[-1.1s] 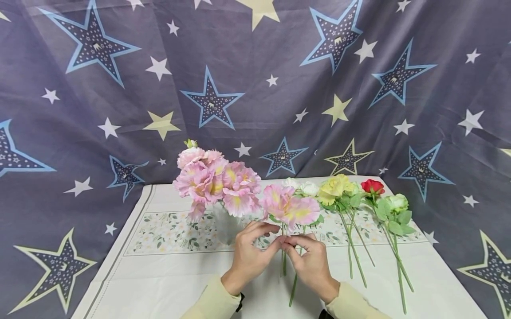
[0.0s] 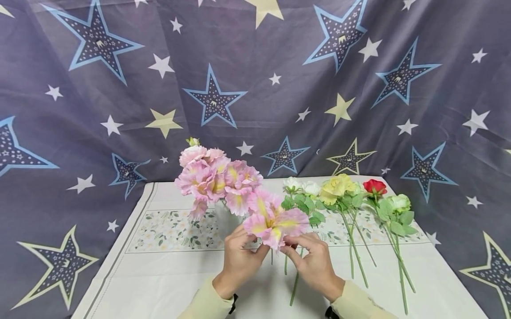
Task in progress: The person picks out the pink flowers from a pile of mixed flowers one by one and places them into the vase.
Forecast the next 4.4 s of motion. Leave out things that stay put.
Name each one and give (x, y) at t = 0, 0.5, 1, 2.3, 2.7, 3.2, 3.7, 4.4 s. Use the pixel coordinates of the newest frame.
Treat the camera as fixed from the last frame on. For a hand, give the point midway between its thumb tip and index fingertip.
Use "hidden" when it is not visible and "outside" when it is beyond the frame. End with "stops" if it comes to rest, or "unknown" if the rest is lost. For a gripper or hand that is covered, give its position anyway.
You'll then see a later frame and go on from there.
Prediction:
pink and yellow flower: (275, 221) (255, 220) (232, 219) (179, 207) (177, 203) (191, 200) (203, 198) hidden
left hand: (264, 232) (248, 234) (229, 229) (162, 206) (162, 202) unknown
right hand: (275, 242) (290, 227) (300, 224) (290, 235) (288, 235) stops

